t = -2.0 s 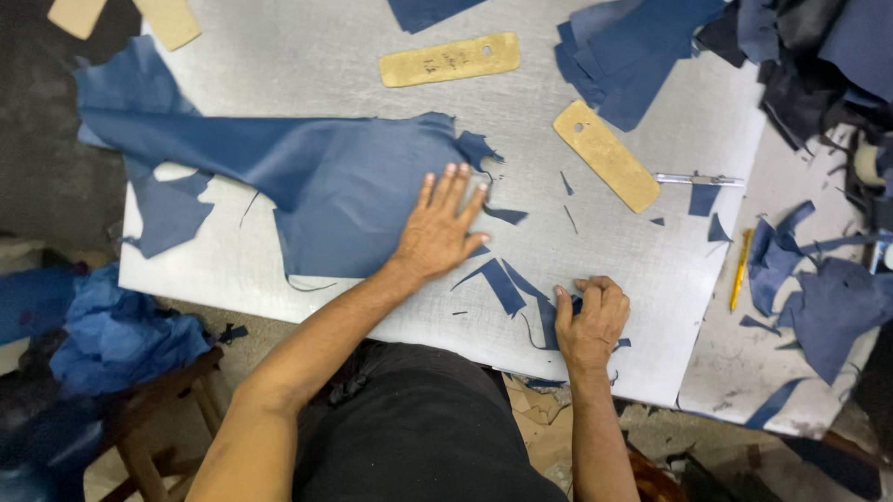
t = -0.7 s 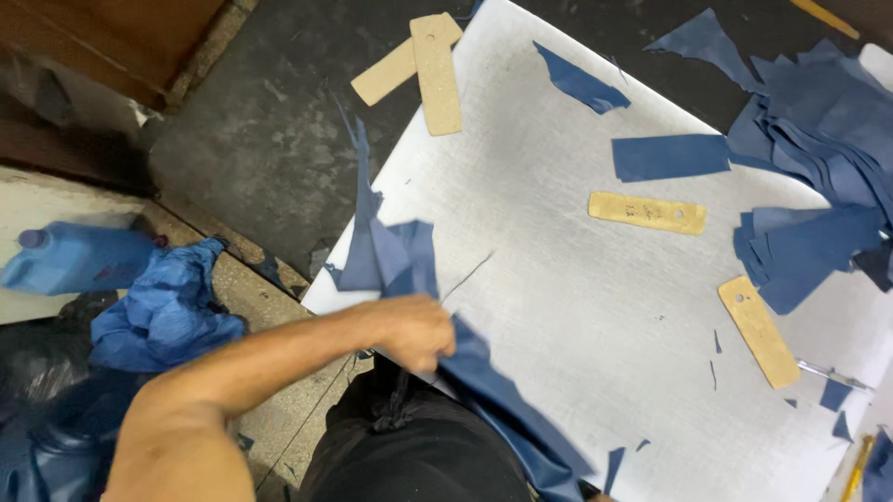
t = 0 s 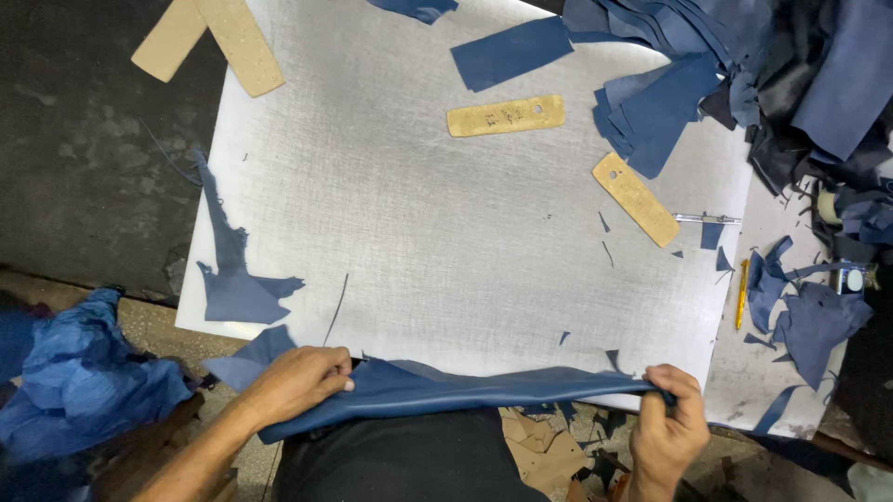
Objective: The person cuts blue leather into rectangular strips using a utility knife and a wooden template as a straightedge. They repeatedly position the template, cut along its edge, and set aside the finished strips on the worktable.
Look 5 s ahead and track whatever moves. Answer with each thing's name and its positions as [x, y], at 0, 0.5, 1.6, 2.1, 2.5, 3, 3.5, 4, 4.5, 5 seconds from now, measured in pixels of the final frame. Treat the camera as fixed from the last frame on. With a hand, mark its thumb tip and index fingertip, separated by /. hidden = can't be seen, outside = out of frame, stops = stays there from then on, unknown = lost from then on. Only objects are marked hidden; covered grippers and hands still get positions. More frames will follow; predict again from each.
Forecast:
large blue leather sheet: [446, 390] [459, 299] [444, 201] [440, 210] [447, 209] [441, 200] stops
wooden template with hole: [635, 199] [635, 199] [626, 196] [653, 195] [526, 278] [507, 292] stops
metal utility knife: [707, 219] [707, 219] [707, 219] [707, 219] [707, 219] [707, 219] [707, 219] [728, 231] [477, 273] [593, 282]
left hand: [351, 380]/[338, 377] [323, 190]/[313, 183] [344, 190]/[330, 188] [547, 338]/[528, 274] [456, 302]/[430, 251] [457, 314]/[452, 289] [457, 309]/[454, 289] [524, 366]/[522, 333] [528, 359]/[506, 303] [527, 352]/[522, 299]
right hand: [651, 388]/[650, 375] [627, 268]/[620, 257] [641, 240]/[652, 218] [683, 233]/[689, 221] [582, 275]/[578, 264] [564, 308]/[563, 299] [580, 299]/[577, 287] [709, 237]/[710, 226] [501, 286]/[483, 264] [612, 300]/[591, 278]

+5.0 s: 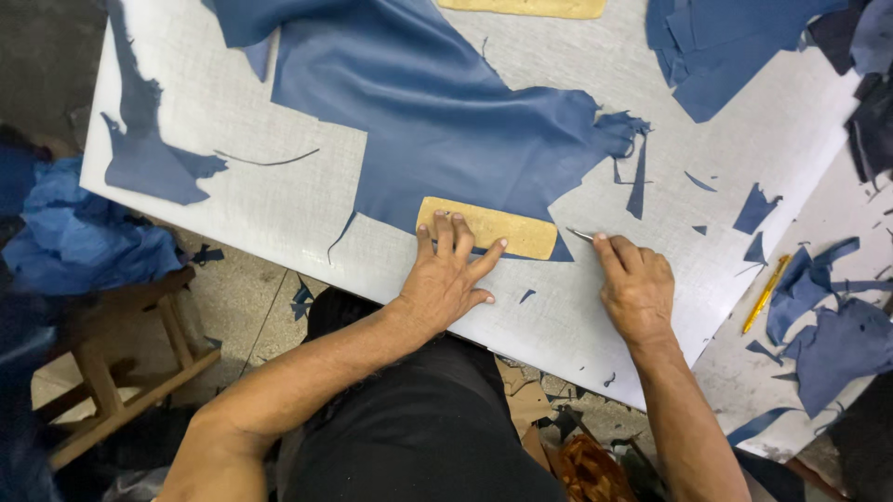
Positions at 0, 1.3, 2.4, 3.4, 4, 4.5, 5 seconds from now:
wooden template with hole: [487, 229] [503, 240] [457, 178] [485, 186] [483, 188] [496, 200] [502, 204]
metal utility knife: [592, 238] [421, 269] [657, 265] [440, 153] [558, 210] [439, 211] [425, 216]
blue leather strip: hidden hidden [598, 267] [706, 273] stops
left hand: [492, 300]/[502, 240] [518, 243]/[508, 228] [442, 197]/[456, 180] [487, 275]/[478, 206] [503, 240]/[528, 191] [508, 195]/[513, 197] [527, 206]/[514, 193]
right hand: [608, 264]/[590, 233] [432, 292]/[434, 262] [645, 271]/[657, 272] [473, 185]/[458, 150] [552, 241]/[563, 215] [444, 236]/[454, 212] [443, 250]/[438, 218]

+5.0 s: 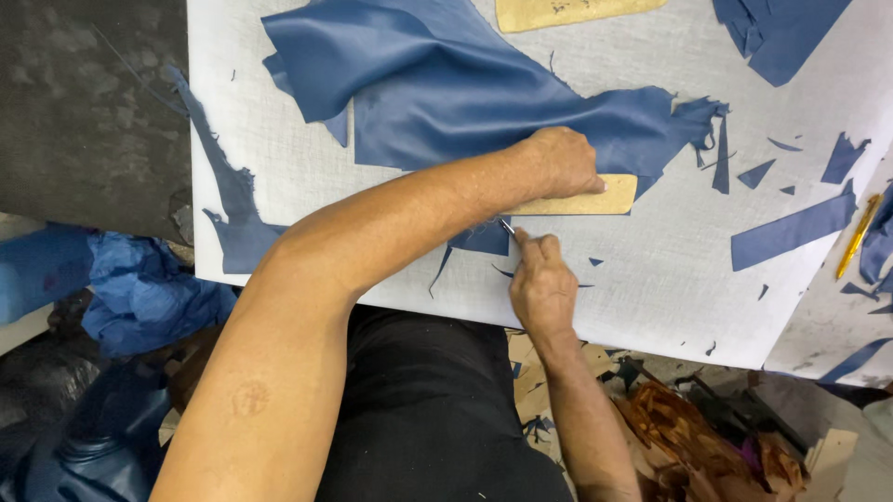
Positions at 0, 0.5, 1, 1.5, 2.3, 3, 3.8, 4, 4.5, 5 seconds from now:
wooden template with hole: [565, 195] [557, 191] [524, 152] [570, 146] [574, 144] [576, 151] [574, 149] [574, 152] [577, 153] [580, 164]
metal utility knife: [513, 233] [653, 224] [716, 210] [599, 209] [532, 53] [799, 53] [539, 127] [674, 137] [654, 156] [555, 197]
blue leather strip: hidden hidden [669, 227] [800, 222] stops
left hand: [594, 194]/[574, 182] [553, 186]/[592, 182] [499, 169]/[518, 143] [578, 211]/[581, 147] [597, 232]/[588, 161] [597, 235]/[587, 168] [596, 235]/[578, 169] [601, 233]/[584, 168] [610, 205]/[635, 147] [601, 154]/[603, 153]
right hand: [527, 256]/[517, 227] [672, 232]/[653, 215] [714, 223]/[725, 220] [623, 216]/[625, 184] [536, 86]/[552, 58] [783, 87]/[808, 28] [574, 150]/[553, 118] [692, 157]/[670, 127] [649, 190]/[660, 159] [557, 221]/[563, 188]

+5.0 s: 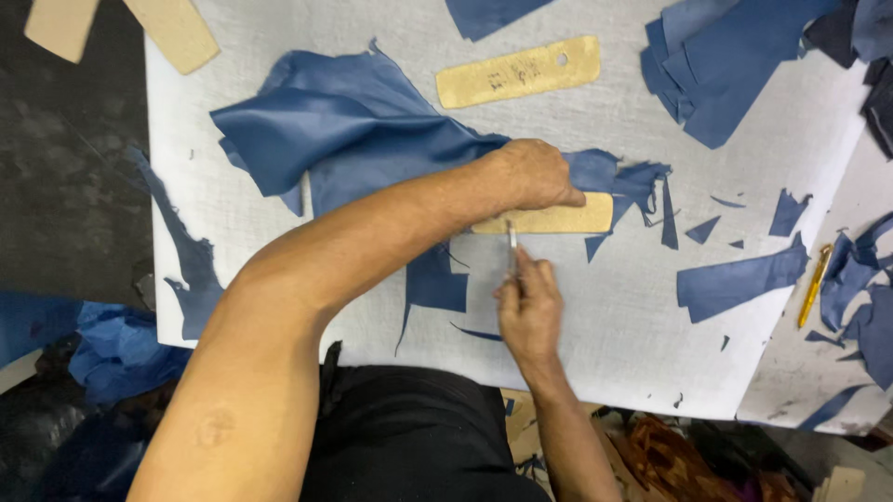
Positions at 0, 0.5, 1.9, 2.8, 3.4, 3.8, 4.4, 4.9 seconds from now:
wooden template with hole: [541, 215] [545, 213] [520, 171] [532, 164] [535, 171] [543, 172] [555, 175] [485, 17]
metal utility knife: [513, 251] [488, 253] [881, 250] [503, 146] [612, 185] [606, 247] [486, 211] [599, 179]
blue leather strip: hidden hidden [800, 244] [821, 242] stops
left hand: [560, 206]/[563, 204] [571, 207]/[561, 198] [526, 226]/[522, 171] [545, 254]/[518, 183] [556, 233]/[573, 167] [557, 177]/[552, 169] [570, 172]/[546, 171] [493, 108]/[511, 85]
right hand: [517, 275]/[521, 243] [505, 277]/[495, 248] [835, 255]/[863, 256] [546, 170]/[522, 139] [605, 203]/[615, 170] [594, 270]/[602, 240] [489, 228]/[487, 198] [573, 191]/[592, 201]

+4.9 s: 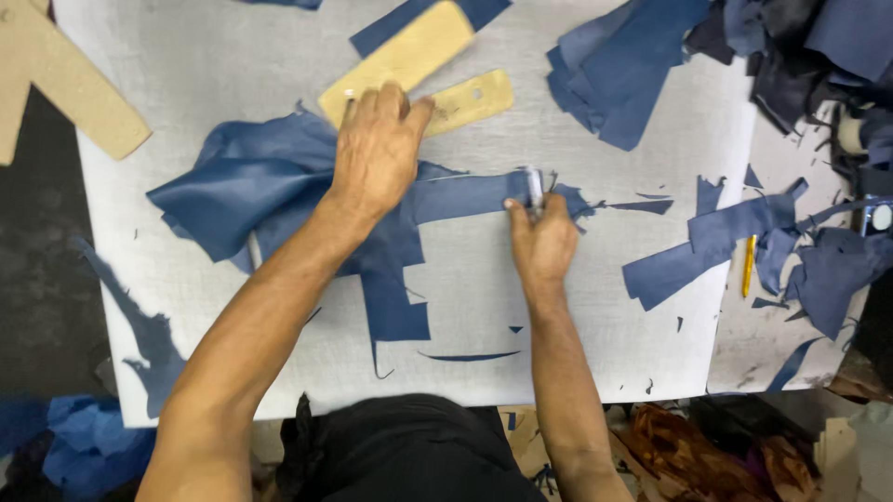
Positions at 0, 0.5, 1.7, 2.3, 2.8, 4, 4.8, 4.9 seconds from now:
large blue leather sheet: [293, 195] [293, 195] [323, 191] [377, 315] [396, 317] [419, 239] [437, 249] [438, 245]
wooden template with hole: [396, 66] [367, 45] [367, 45] [367, 45] [367, 45] [367, 45] [367, 45] [377, 36]
metal utility knife: [534, 191] [672, 274] [745, 99] stops
blue leather strip: [472, 197] [651, 282] [677, 264] stops
left hand: [421, 143]/[434, 121] [543, 221]/[542, 186] [218, 172]/[178, 180] [286, 317]/[284, 325] [317, 236]/[309, 222] [270, 270]/[242, 245] [433, 166]/[415, 116] [376, 96]/[348, 51]
right hand: [514, 206]/[533, 211] [660, 275]/[669, 276] [398, 280]/[410, 271] [517, 345]/[526, 333] [494, 296]/[511, 288] [522, 293]/[535, 288] [537, 262]/[546, 272] [537, 266]/[544, 276]

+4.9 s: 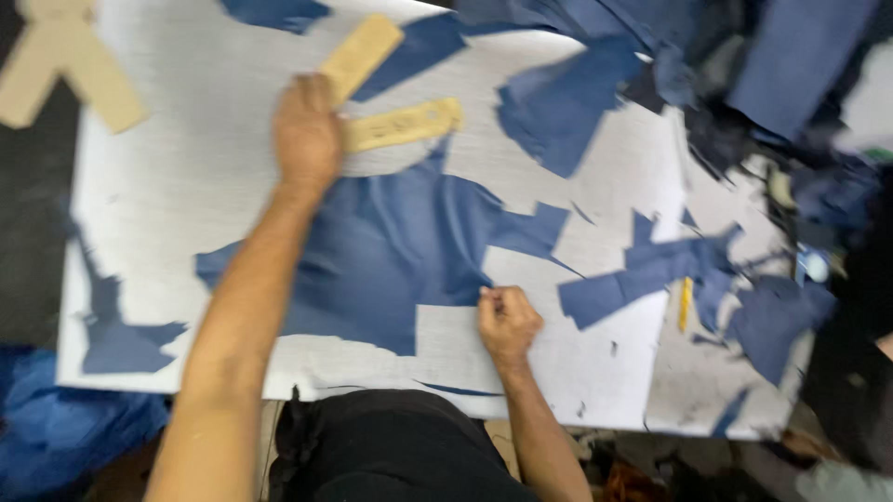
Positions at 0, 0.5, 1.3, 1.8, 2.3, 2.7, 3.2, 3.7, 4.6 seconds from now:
wooden template with hole: [349, 66] [267, 148] [352, 311] [351, 315] [349, 311] [349, 311] [356, 315] stops
metal utility knife: [685, 156] [685, 156] [685, 156] [685, 156] [661, 119] [592, 189] [470, 340] [328, 289] [439, 330]
left hand: [348, 117]/[325, 77] [243, 205]/[234, 166] [343, 346]/[353, 314] [378, 378]/[364, 323] [350, 414]/[345, 385] [340, 393]/[347, 371] [374, 392]/[365, 323] [372, 394]/[361, 324] [381, 346]/[419, 311]
right hand: [486, 288]/[491, 298] [682, 295]/[691, 288] [529, 325]/[530, 313] [631, 269]/[639, 253] [662, 132]/[673, 118] [608, 200]/[607, 183] [469, 358]/[473, 333] [356, 308]/[335, 283] [433, 363]/[443, 339]

